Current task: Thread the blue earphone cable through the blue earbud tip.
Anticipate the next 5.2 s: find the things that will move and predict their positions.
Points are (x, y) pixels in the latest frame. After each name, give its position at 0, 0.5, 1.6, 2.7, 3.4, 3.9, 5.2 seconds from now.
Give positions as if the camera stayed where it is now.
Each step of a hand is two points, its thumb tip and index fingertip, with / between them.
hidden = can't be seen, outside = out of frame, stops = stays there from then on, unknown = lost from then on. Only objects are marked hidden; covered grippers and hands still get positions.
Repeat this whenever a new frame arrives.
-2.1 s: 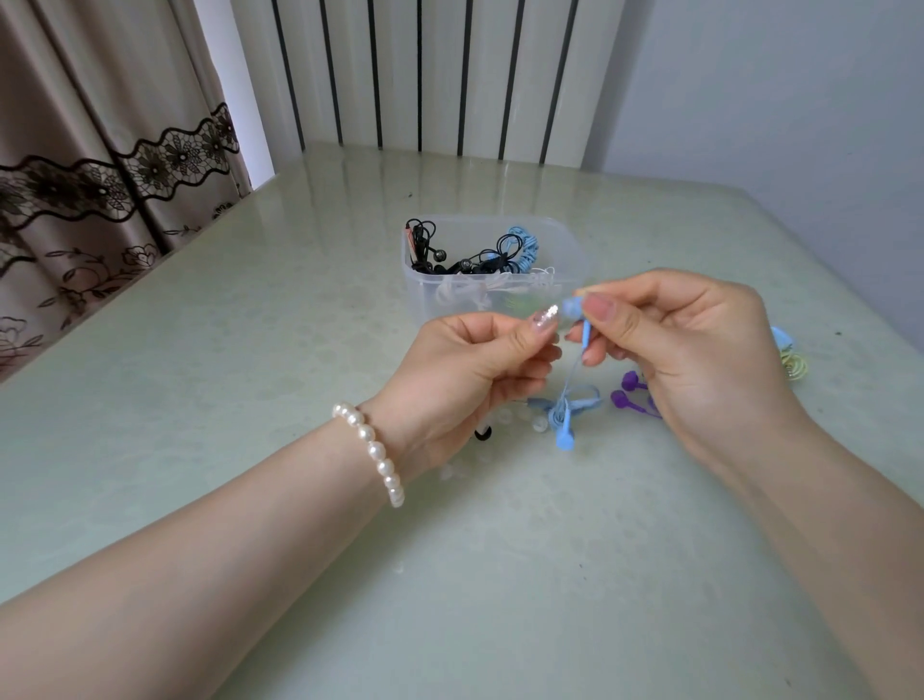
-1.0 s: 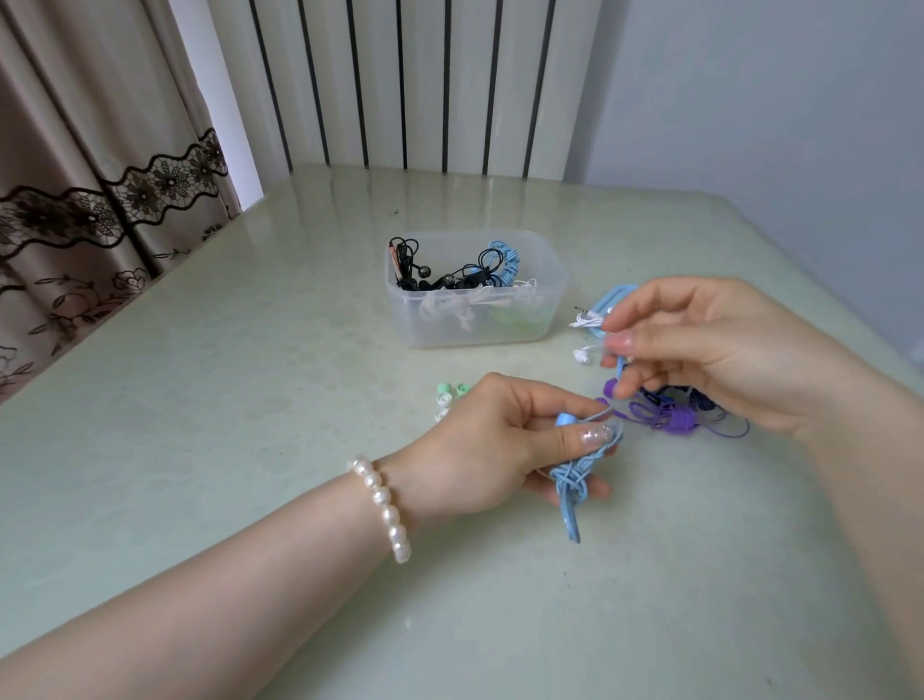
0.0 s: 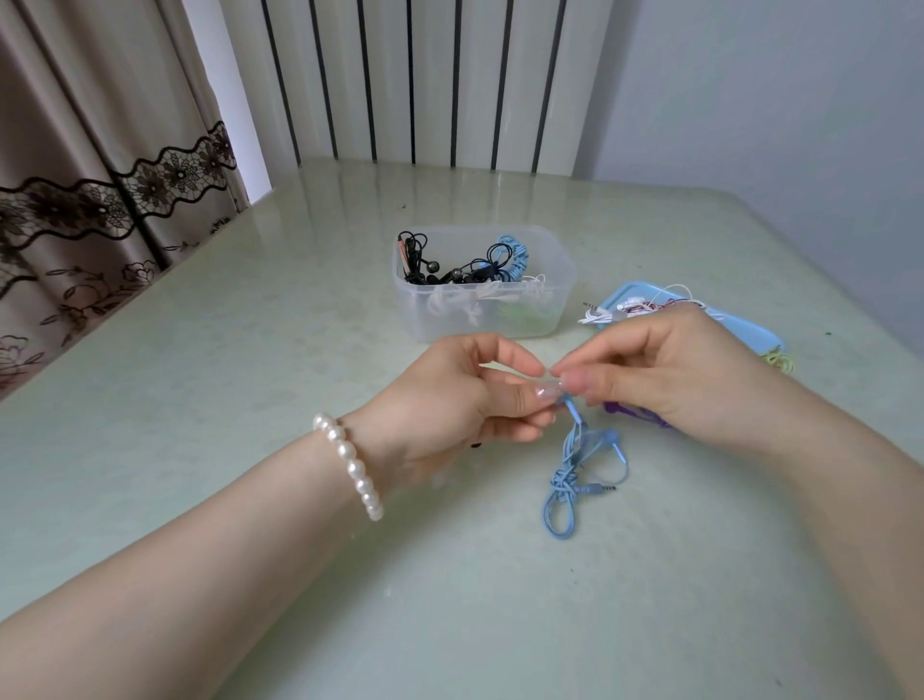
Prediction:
light blue earphones: (567, 476) (577, 418) (577, 422) (543, 439) (539, 442) stops
translucent pale blue earbud tip: hidden (459, 356) (538, 378) (537, 375) (539, 375) (541, 375) (535, 357)
left hand: (552, 397)/(544, 376) (467, 361)/(459, 356) (529, 387)/(535, 375) (529, 376)/(545, 374) (528, 384)/(541, 372) (531, 387)/(547, 376) (527, 363)/(543, 353)
right hand: (561, 376)/(544, 378) (638, 363)/(604, 348) (567, 409)/(564, 362) (544, 375)/(544, 363) (547, 374)/(543, 363) (544, 374)/(539, 366) (533, 368)/(540, 352)

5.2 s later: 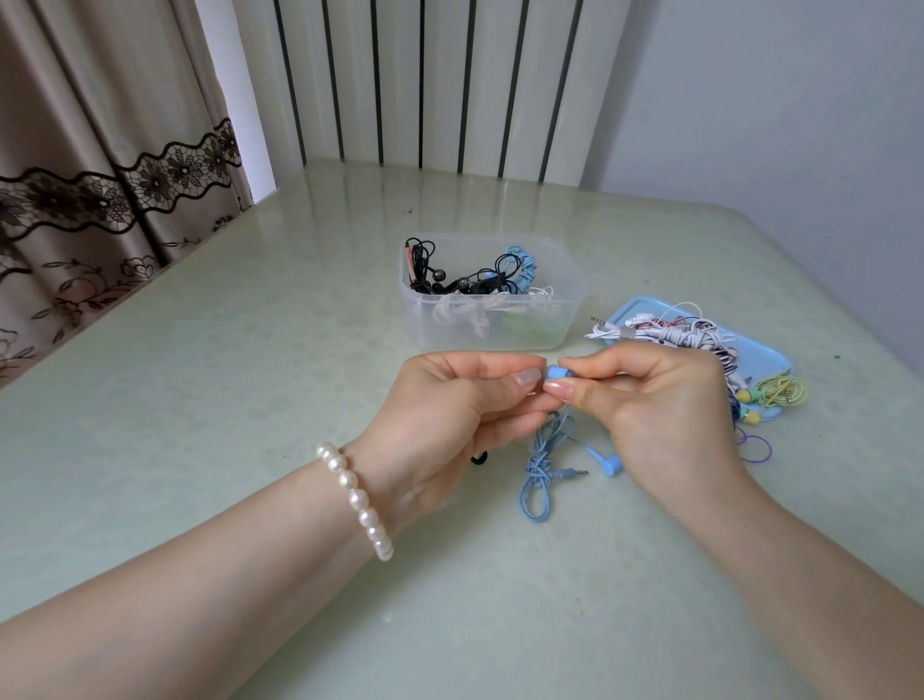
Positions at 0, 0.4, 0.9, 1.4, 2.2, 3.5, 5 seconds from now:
light blue earphones: (541, 462) (564, 461) (548, 446) (548, 436) (552, 439) (605, 422) (469, 264)
translucent pale blue earbud tip: (546, 375) (548, 366) (552, 363) (552, 362) (559, 356) (614, 346) hidden
left hand: (537, 381)/(554, 371) (544, 379)/(557, 367) (541, 380)/(552, 365) (538, 387)/(562, 366) (539, 391)/(575, 367) (500, 366)/(523, 351) (536, 424)/(537, 402)
right hand: (542, 385)/(551, 370) (569, 370)/(542, 364) (572, 370)/(557, 349) (568, 376)/(566, 344) (560, 365)/(564, 330) (620, 360)/(622, 346) (641, 275)/(637, 264)

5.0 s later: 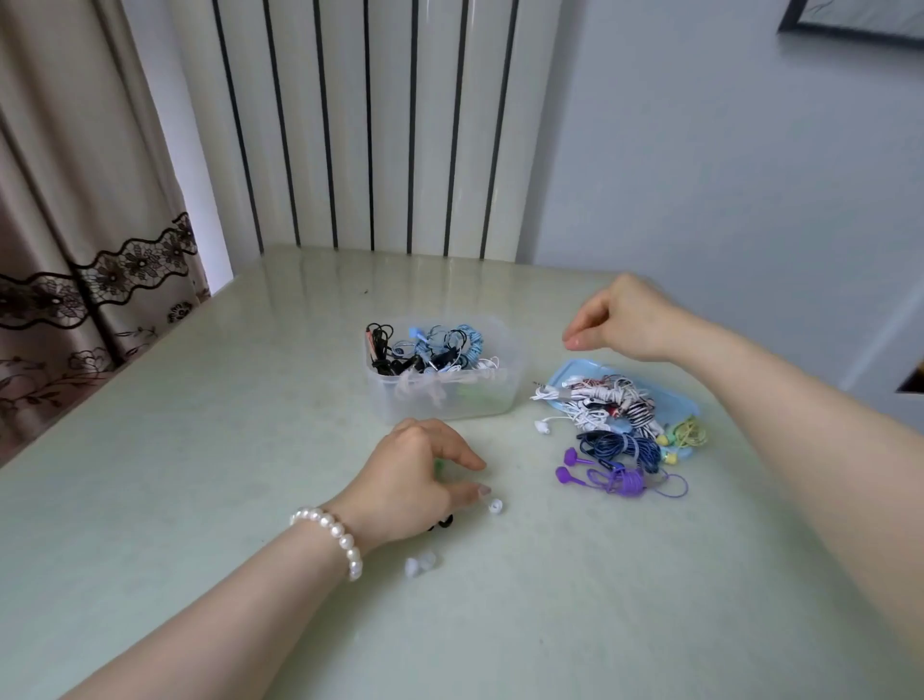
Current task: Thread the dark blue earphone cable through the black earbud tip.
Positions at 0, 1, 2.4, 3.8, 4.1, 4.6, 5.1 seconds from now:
dark blue earphones: (619, 449) (626, 347) (595, 531) stops
black earbud tip: (446, 521) (446, 521) hidden hidden (434, 484) (435, 484) (445, 490)
left hand: (491, 484)/(490, 463) (471, 440)/(472, 435) (521, 471)/(512, 475) (459, 506)/(452, 498) (432, 469)/(443, 464) (419, 489)/(441, 476) (425, 478)/(448, 475)
right hand: (565, 347)/(561, 337) (614, 364)/(618, 331) (523, 497)/(512, 486) (535, 466)/(524, 474) (537, 463)/(526, 472) (536, 463)/(525, 472) (532, 466)/(518, 474)

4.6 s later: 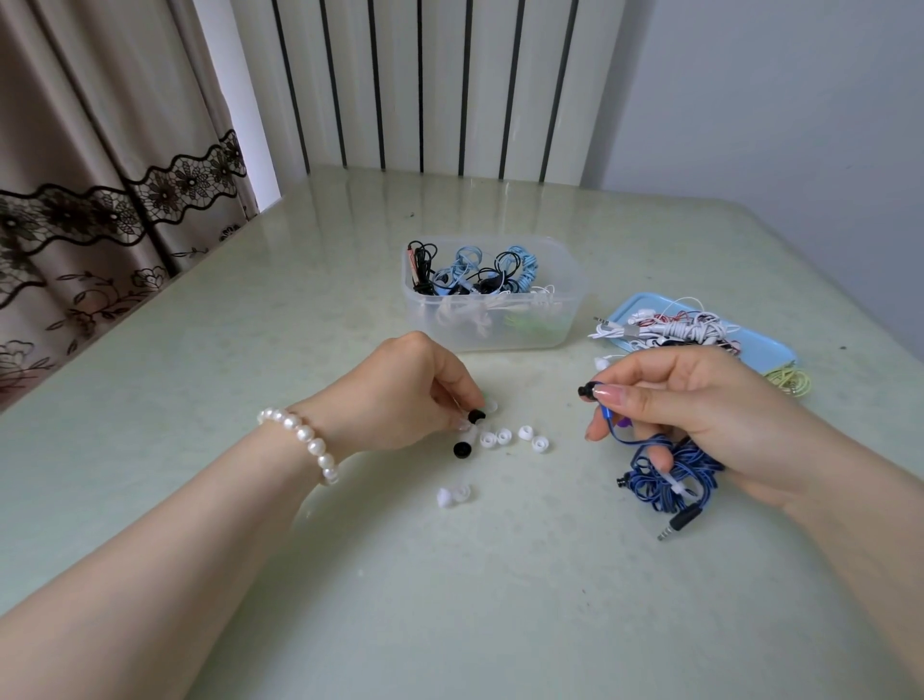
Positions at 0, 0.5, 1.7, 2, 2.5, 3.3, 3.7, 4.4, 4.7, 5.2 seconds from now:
dark blue earphones: (670, 478) (668, 479) (654, 475) (629, 466) (622, 470) (588, 454) stops
black earbud tip: (476, 416) (487, 423) (560, 384) (557, 387) (562, 391) (564, 395) (565, 394) (566, 391) (569, 379) (583, 373)
left hand: (459, 420)/(484, 408) (466, 409)/(492, 408) (544, 406)/(568, 387) (546, 405)/(560, 379) (549, 408)/(563, 394) (558, 408)/(562, 401) (558, 401)/(561, 396) (555, 401)/(565, 391) (555, 402)/(571, 382) (557, 390)/(573, 371)
right hand: (597, 398)/(581, 408) (592, 402)/(573, 410) (597, 384)/(576, 381) (592, 392)/(570, 378) (577, 393)/(560, 379) (573, 394)/(563, 393) (574, 393)/(565, 390) (570, 391)/(565, 389) (566, 390)/(572, 378) (594, 375)/(579, 374)

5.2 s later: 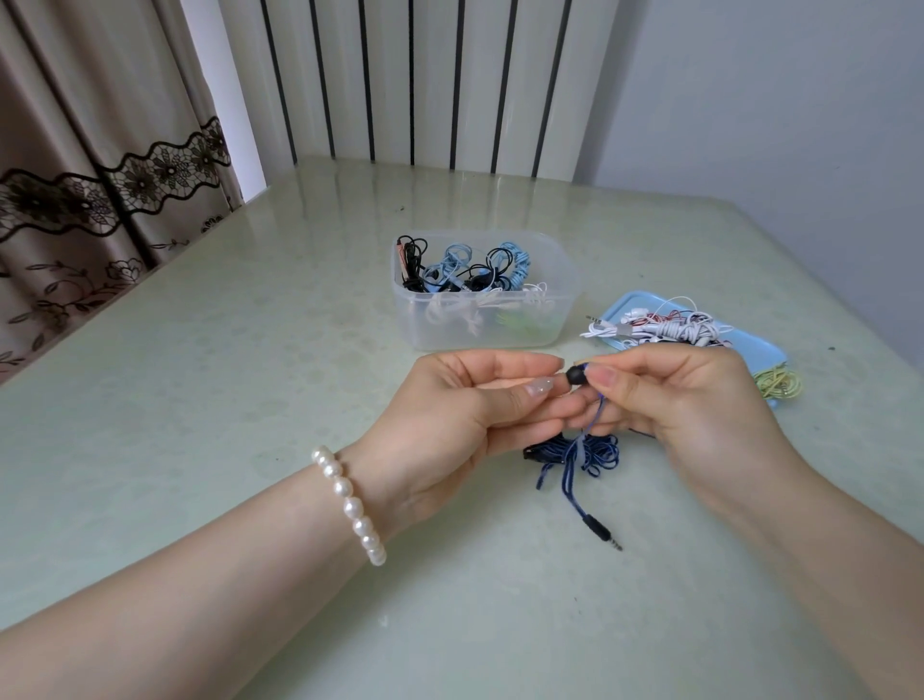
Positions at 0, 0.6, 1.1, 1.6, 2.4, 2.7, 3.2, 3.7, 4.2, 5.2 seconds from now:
dark blue earphones: (576, 453) (605, 444) (607, 469) (611, 473) (610, 496) (609, 492) (588, 504) (586, 525) (588, 523) (623, 483)
black earbud tip: (576, 375) (585, 382) (584, 398) (581, 381) (578, 407) (580, 398) (577, 423) hidden hidden (594, 531)
left hand: (549, 393)/(565, 373) (579, 408)/(571, 389) (580, 417)/(552, 390) (577, 395)/(569, 381) (585, 440)/(578, 414) (578, 420)/(594, 401) (567, 433)/(578, 429) (538, 518)/(550, 506) (538, 513)/(553, 494) (561, 498)/(576, 488)
right hand: (588, 377)/(572, 376) (625, 392)/(566, 377) (620, 406)/(563, 402) (600, 385)/(572, 390) (595, 437)/(587, 421) (603, 430)/(606, 415) (600, 410)/(581, 412) (548, 481)/(592, 483) (564, 483)/(597, 482) (639, 403)/(643, 393)

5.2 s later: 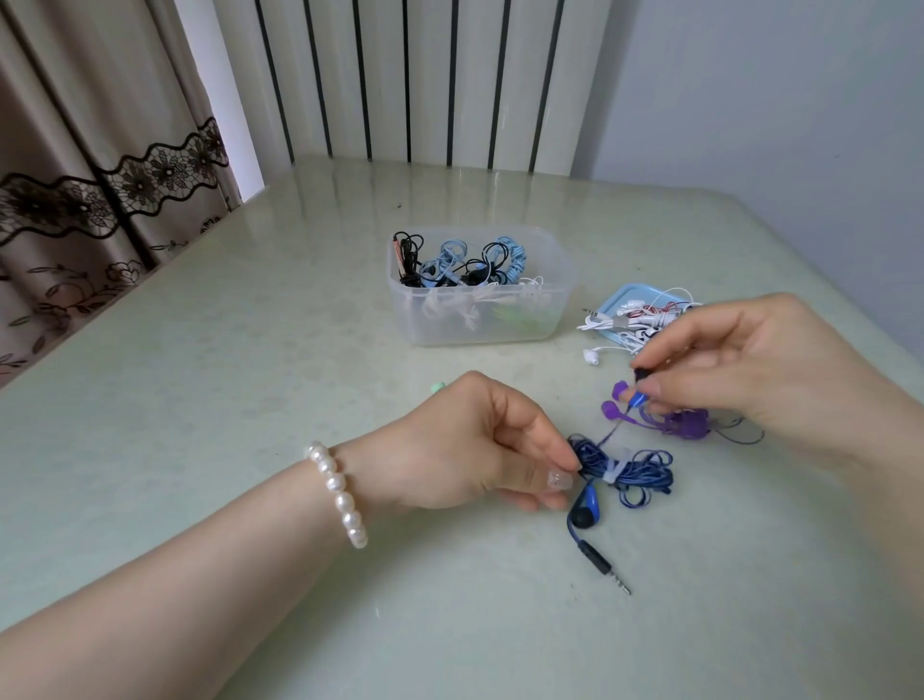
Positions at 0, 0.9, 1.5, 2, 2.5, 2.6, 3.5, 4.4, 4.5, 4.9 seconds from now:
dark blue earphones: (618, 472) (633, 499) (634, 497) (627, 496) stops
black earbud tip: hidden (448, 447) (493, 390) (546, 382) (550, 390) (549, 390) (550, 390) (549, 378) stops
left hand: (556, 487)/(571, 478) (454, 450)/(473, 440) (484, 405)/(490, 394) (530, 400)/(549, 381) (537, 402)/(551, 389) (538, 405)/(549, 388) (536, 405)/(550, 390) (538, 392)/(537, 369) (533, 389)/(535, 370) (541, 395)/(545, 376)
right hand: (633, 393)/(636, 383) (591, 413)/(571, 380) (565, 419)/(561, 385) (587, 391)/(567, 363) (564, 391)/(564, 367) (561, 393)/(565, 370) (554, 388)/(561, 374) (552, 391)/(564, 366) (550, 395)/(563, 353) (552, 385)/(560, 361)

